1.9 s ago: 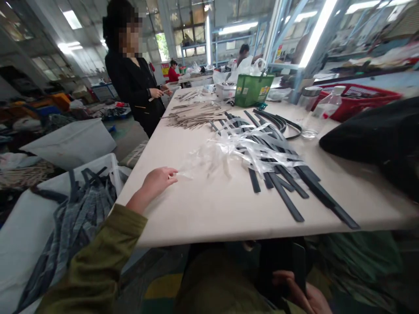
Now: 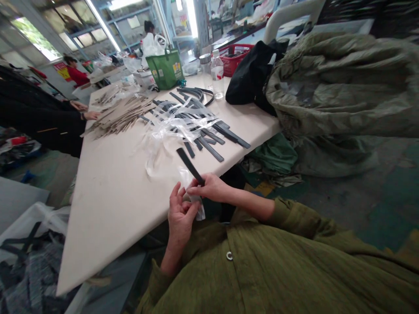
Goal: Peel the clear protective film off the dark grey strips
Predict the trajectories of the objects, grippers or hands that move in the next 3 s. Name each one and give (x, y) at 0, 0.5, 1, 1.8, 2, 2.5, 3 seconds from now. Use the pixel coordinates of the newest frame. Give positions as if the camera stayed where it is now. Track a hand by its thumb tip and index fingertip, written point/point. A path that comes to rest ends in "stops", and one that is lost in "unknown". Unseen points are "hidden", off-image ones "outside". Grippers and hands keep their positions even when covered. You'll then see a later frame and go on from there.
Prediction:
dark grey strip: (198, 179) (190, 180) (217, 147) (200, 175) (201, 178) (221, 202) (234, 203)
clear plastic sleeve: (192, 197) (195, 199) (162, 163) (168, 152) (171, 160) (191, 186) (202, 185)
left hand: (198, 202)/(181, 183) (205, 202)/(206, 202) (183, 169)/(182, 173) (179, 154)/(183, 156) (189, 164)/(193, 165) (211, 194)/(215, 194) (233, 201)/(237, 200)
right hand: (186, 192)/(190, 193) (184, 186)/(188, 189) (210, 142)/(207, 160) (200, 182)/(205, 196) (197, 184)/(204, 199) (225, 203)/(230, 213) (249, 207)/(257, 218)

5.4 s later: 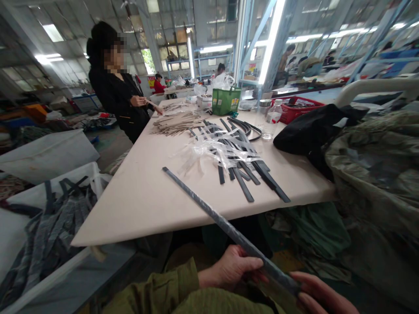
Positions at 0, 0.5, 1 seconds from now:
dark grey strip: (236, 236) (225, 226) (203, 248)
clear plastic sleeve: (226, 227) (219, 220) (202, 246)
left hand: (265, 266)/(267, 270) (230, 231)/(234, 227) (177, 177)/(179, 170)

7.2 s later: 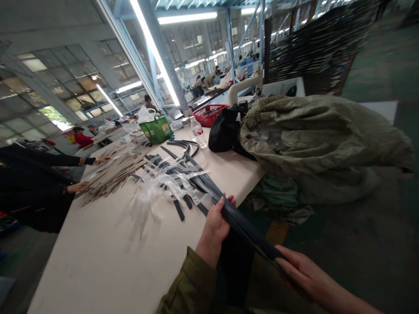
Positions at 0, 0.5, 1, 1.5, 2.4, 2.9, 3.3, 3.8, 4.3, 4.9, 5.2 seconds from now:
bunch of dark grey strips: (230, 215) (250, 235) (254, 239) (256, 246) (273, 261) (271, 254) (261, 249) (235, 256) (233, 261) (235, 253) (236, 248)
clear plastic sleeve: hidden hidden hidden hidden hidden hidden hidden hidden hidden (138, 220) (134, 228)
left hand: (224, 196)/(224, 195) (228, 199)/(230, 196) (232, 205)/(234, 202) (241, 211)/(239, 208) (248, 220)/(249, 215) (290, 267)/(299, 270) (280, 285)/(262, 250) (227, 259)/(234, 259) unknown
right hand: (271, 257)/(273, 269) (296, 266)/(284, 284) (284, 263)/(285, 285) (284, 283)/(291, 294) unknown

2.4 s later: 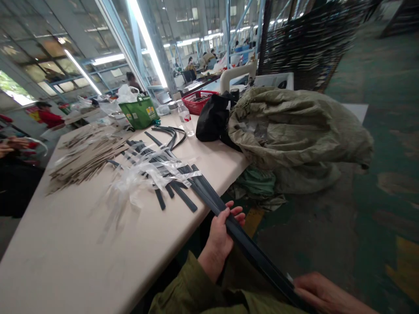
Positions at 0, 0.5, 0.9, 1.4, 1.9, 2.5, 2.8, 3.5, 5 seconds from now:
bunch of dark grey strips: (247, 246) (246, 241) (237, 237) (213, 244) (211, 247) (213, 240) (215, 235) (157, 244) (201, 267)
clear plastic sleeve: hidden hidden hidden hidden hidden (115, 209) (108, 218) (152, 274) (139, 245)
left hand: (229, 209)/(230, 204) (262, 251)/(270, 254) (252, 268)/(238, 236) (205, 247)/(212, 246) unknown

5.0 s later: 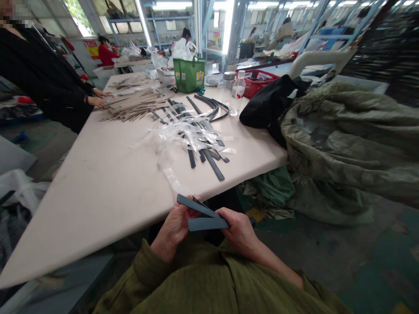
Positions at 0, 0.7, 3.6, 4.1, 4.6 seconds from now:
bunch of dark grey strips: (216, 222) (239, 218) hidden (362, 224) (257, 169)
clear plastic sleeve: (175, 183) (196, 198) (220, 212) (211, 247) (205, 258)
dark grey strip: (202, 208) (219, 220) (224, 215) (214, 248) (205, 260)
left hand: (194, 197)/(193, 199) (222, 220)/(224, 220) (180, 177)/(180, 177) (188, 194)/(183, 181) (202, 238)/(205, 238)
right hand: (220, 223)/(214, 223) (234, 234)/(237, 247) unknown

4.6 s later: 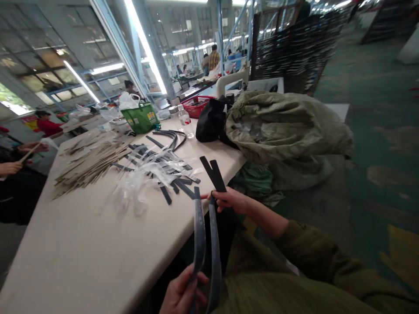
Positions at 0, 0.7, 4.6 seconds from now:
bunch of dark grey strips: (217, 181) (209, 185) (229, 215)
clear plastic sleeve: (206, 301) (202, 278) hidden
dark grey strip: (206, 304) (202, 278) hidden
left hand: (198, 278)/(205, 274) (200, 236)/(204, 221) (163, 179)/(164, 179)
right hand: (212, 193)/(208, 200) (200, 199)/(194, 206) (222, 222)/(218, 227)

